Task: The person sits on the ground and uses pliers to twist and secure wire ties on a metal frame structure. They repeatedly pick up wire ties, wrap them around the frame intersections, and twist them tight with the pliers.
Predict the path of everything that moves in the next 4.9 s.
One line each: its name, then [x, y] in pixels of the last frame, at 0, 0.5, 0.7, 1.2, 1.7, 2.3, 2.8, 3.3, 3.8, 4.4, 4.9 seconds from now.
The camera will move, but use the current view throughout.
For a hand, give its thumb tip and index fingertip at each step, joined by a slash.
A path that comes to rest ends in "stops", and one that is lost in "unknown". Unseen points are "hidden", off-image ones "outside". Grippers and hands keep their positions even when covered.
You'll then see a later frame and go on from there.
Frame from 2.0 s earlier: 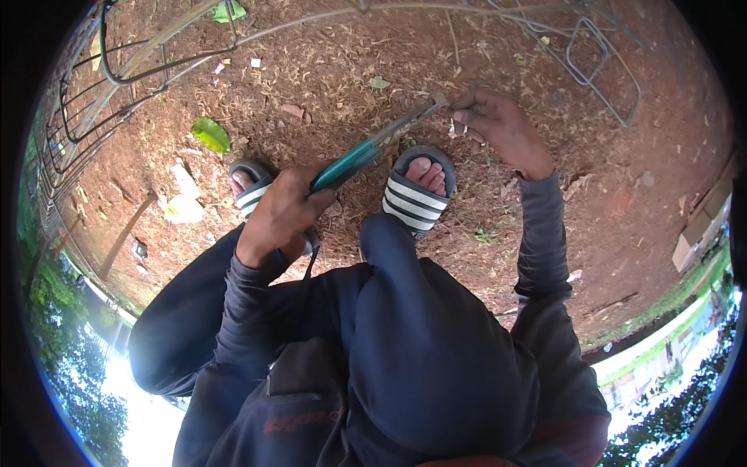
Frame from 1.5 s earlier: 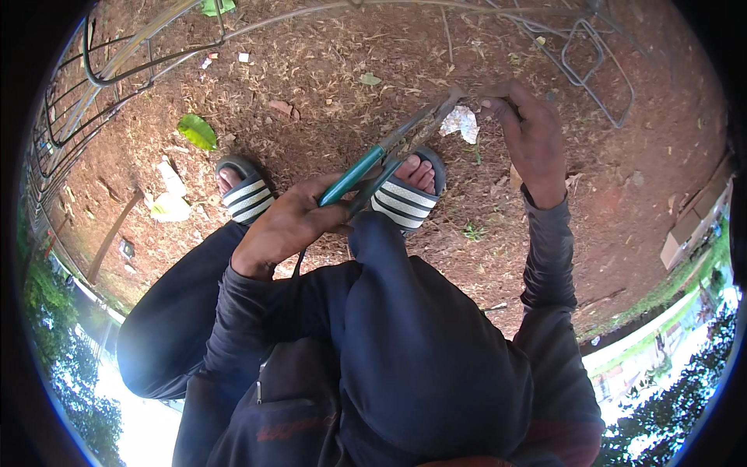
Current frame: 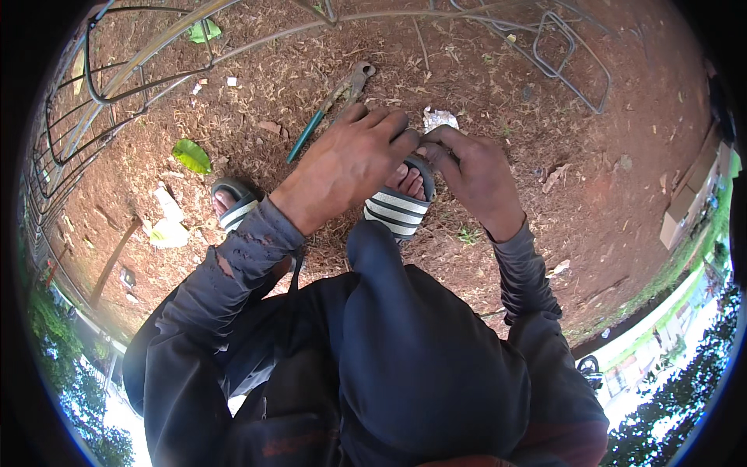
thin wire tie: [419, 146] [434, 129] [428, 153] [438, 110] [438, 105] [440, 73] [449, 48] [447, 39] [437, 36] [429, 22] [428, 25]
left hand: [391, 156]/[407, 137] [393, 139]/[403, 133] [384, 137]/[397, 127] [395, 124]/[408, 110] [412, 116]/[420, 110] [429, 77]/[437, 75] [439, 54]/[447, 45] [433, 49]/[438, 41] [424, 53]/[430, 43] [405, 9]/[416, 1] [403, 13]/[409, 5]
right hand: [433, 151]/[433, 144] [462, 142]/[464, 133] [457, 171]/[462, 163] [481, 123]/[463, 105] [485, 90]/[470, 70] [492, 34]/[497, 19] [472, 13]/outside [466, 13]/[470, 4] [447, 40]/[449, 30] [442, 47]/[443, 32] [444, 35]/[447, 29]

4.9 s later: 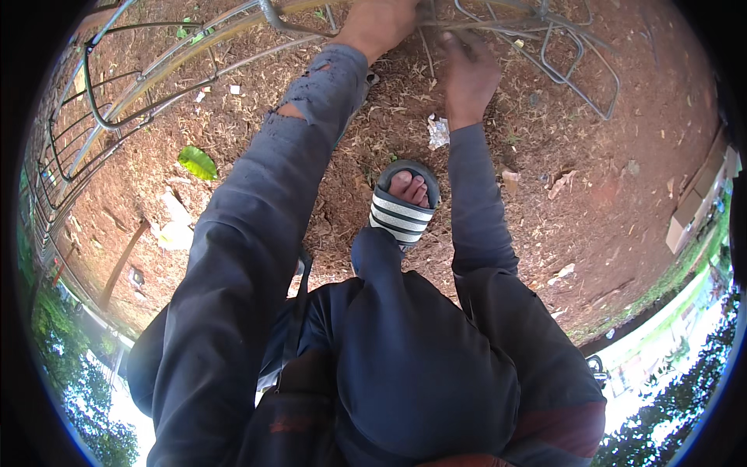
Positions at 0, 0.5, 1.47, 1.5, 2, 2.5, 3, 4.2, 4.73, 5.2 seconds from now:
green-handled pliers: [354, 111] [354, 111] [354, 111] [354, 111] [354, 111] [354, 111] [354, 111] [336, 121] [367, 133] [445, 115]
left hand: [404, 15]/[410, 6] [414, 10]/[414, 4] [425, 20]/[414, 13] [426, 18]/[414, 10] [427, 19]/[416, 14] [415, 28]/[411, 32] [411, 28]/[410, 32] [330, 164]/[319, 136] [356, 183]/[362, 167] [421, 159]/[447, 138]
right hand: [446, 39]/[449, 32] [454, 32]/[448, 23] [465, 18]/[435, 31] [465, 18]/[434, 32] [464, 25]/[434, 31] [447, 46]/[436, 45] [439, 53]/[453, 48] [455, 31]/[435, 28] [395, 130]/[390, 120] [452, 100]/[442, 103]

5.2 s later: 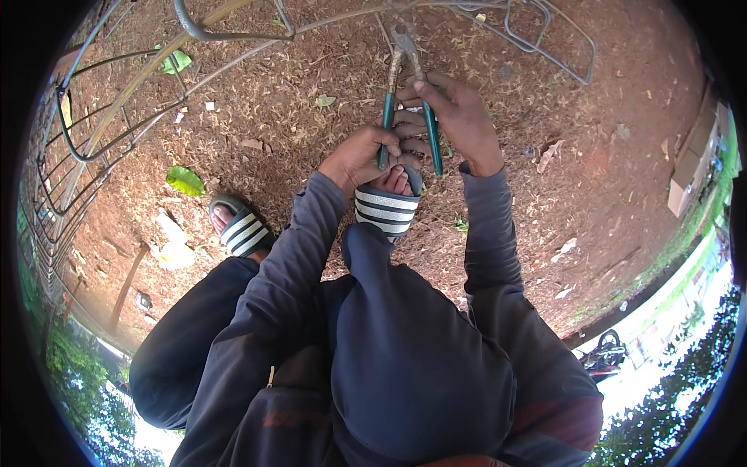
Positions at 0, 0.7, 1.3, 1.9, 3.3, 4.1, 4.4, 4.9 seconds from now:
green-handled pliers: [407, 98] [418, 88] [417, 84] [415, 81] [391, 69] [390, 91] [410, 61] [395, 86]
thin wire tie: hidden [394, 10] [393, 11] [396, 7] hidden [398, 4] outside [396, 9]
left hand: [397, 148]/[422, 124] [418, 132]/[430, 127] [420, 128]/[432, 119] [424, 126]/[445, 104] [412, 102]/[404, 141] [364, 132]/[411, 156] [378, 62]/[413, 82] [416, 144]/[409, 150]
right hand: [418, 84]/[411, 89] [425, 77]/[419, 75] [427, 74]/[418, 73] [427, 71]/[418, 67] [403, 15]/[350, 35] [406, 40]/[401, 61] [434, 43]/[407, 66] [417, 72]/[403, 65]

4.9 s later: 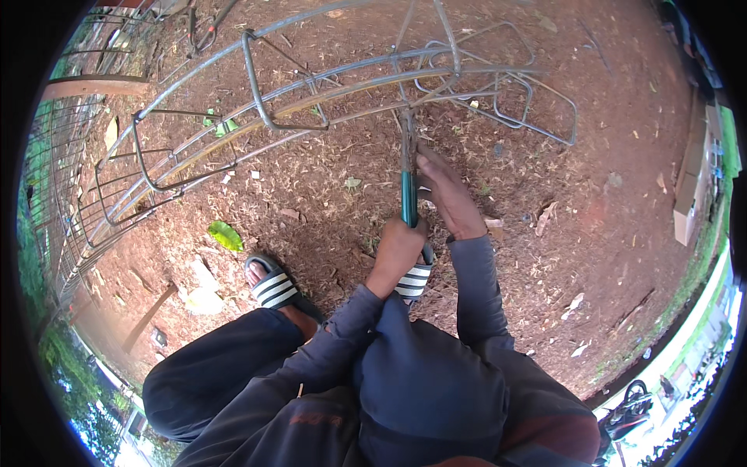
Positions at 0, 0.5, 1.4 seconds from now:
green-handled pliers: [409, 170] [405, 176] [393, 170]
left hand: [426, 219]/[421, 224] [414, 234]/[400, 219] [391, 210]/[371, 208]
right hand: [424, 159]/[415, 152] [406, 139]/[393, 152] [372, 152]/[377, 151]

